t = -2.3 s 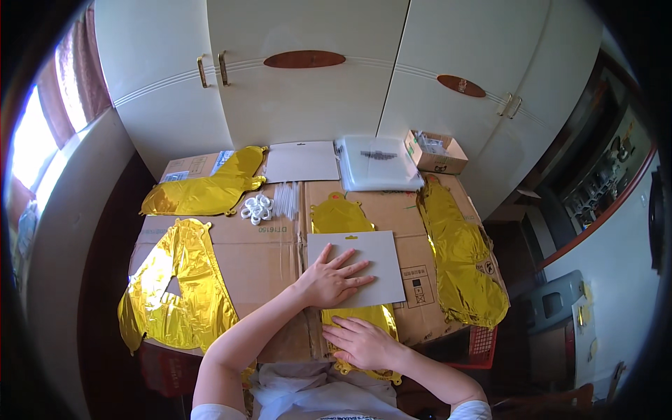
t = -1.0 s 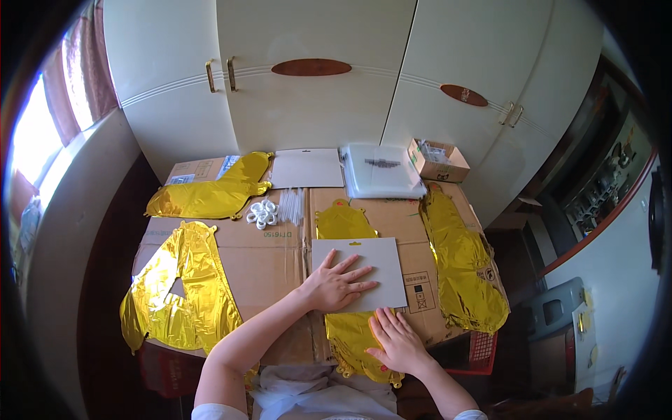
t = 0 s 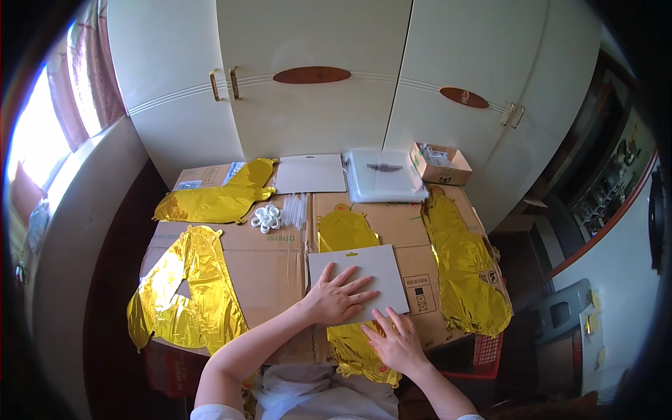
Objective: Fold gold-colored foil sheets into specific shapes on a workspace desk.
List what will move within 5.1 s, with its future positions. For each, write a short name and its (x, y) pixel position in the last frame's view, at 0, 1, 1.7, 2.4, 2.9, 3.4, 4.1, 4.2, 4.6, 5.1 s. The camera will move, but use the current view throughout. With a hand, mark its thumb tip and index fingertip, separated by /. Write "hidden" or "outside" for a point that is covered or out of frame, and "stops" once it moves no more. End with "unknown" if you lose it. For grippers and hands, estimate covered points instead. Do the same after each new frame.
gold foil balloon sheet: (352, 338) (351, 334) (359, 336) (358, 335) (354, 324) (357, 281) stops
left hand: (360, 307)/(375, 291) (357, 300)/(374, 284) (357, 300)/(373, 286) (356, 299)/(372, 284) (356, 299)/(373, 283) (331, 254)/(342, 255) (333, 311)/(323, 306) (332, 310)/(320, 308) (329, 309)/(319, 307) (326, 303)/(320, 302)
right hand: (371, 344)/(367, 326) (370, 342)/(365, 324) (395, 377)/(383, 337) (392, 333)/(379, 324) (387, 317)/(381, 309) (376, 293)/(393, 300) (377, 298)/(382, 286) (381, 305)/(385, 284) (381, 302)/(384, 284) (382, 301)/(382, 276)

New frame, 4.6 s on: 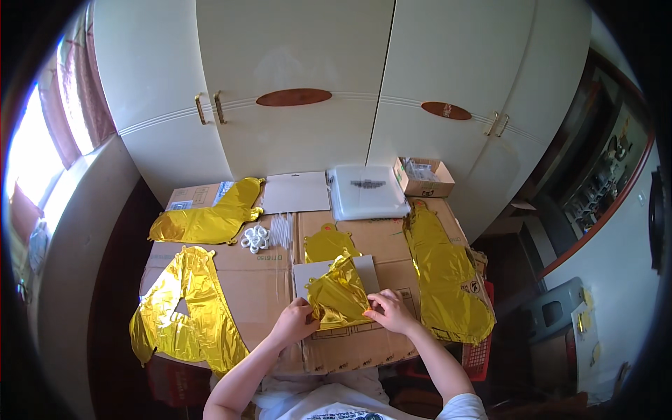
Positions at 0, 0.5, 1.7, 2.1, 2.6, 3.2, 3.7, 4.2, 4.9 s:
left hand: (317, 322)/(308, 320) (314, 317)/(309, 315) (362, 355)/(359, 320) unknown
right hand: (365, 314)/(368, 297) (366, 314)/(366, 290) (373, 314)/(376, 290) (372, 317)/(376, 295) (373, 270)/(371, 251) (372, 273)/(368, 253) (372, 274)/(368, 254) (358, 319)/(366, 278) (366, 311)/(372, 279)

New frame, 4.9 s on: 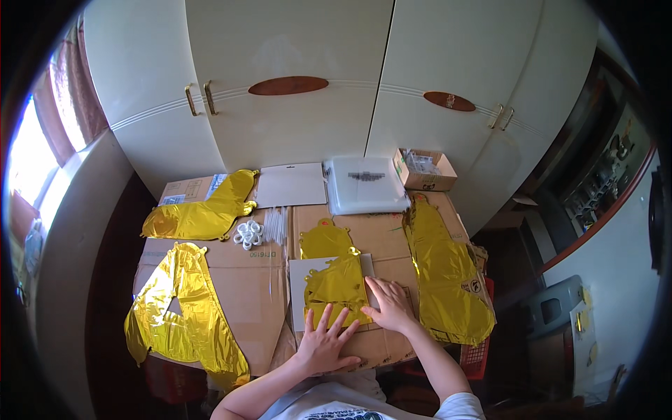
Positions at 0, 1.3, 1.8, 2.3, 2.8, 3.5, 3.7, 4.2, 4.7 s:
left hand: (359, 358)/(357, 321) (359, 358)/(356, 320) (356, 358)/(350, 318) (335, 341)/(320, 303) (347, 358)/(334, 324) (354, 364)/(337, 324) unknown
right hand: (363, 309)/(370, 277) (346, 303)/(334, 288) (344, 295)/(335, 280) (346, 294)/(334, 281) (343, 293)/(332, 282) (367, 273)/(368, 260) (358, 292)/(369, 270) (356, 294)/(369, 272) (357, 286)/(367, 270)

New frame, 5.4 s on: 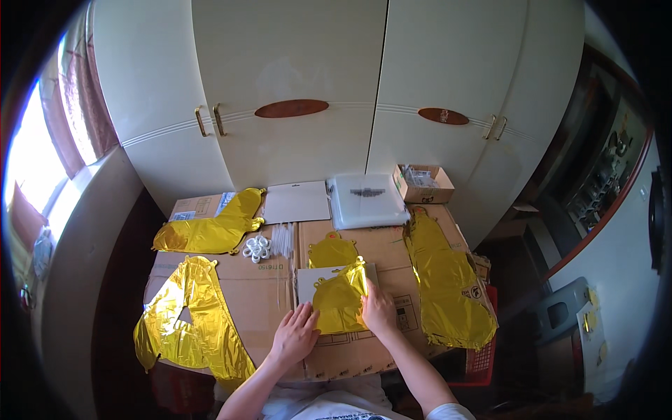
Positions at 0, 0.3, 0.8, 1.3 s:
left hand: (319, 331)/(314, 310) (319, 327)/(311, 304) (318, 327)/(311, 305) (353, 363)/(347, 325)

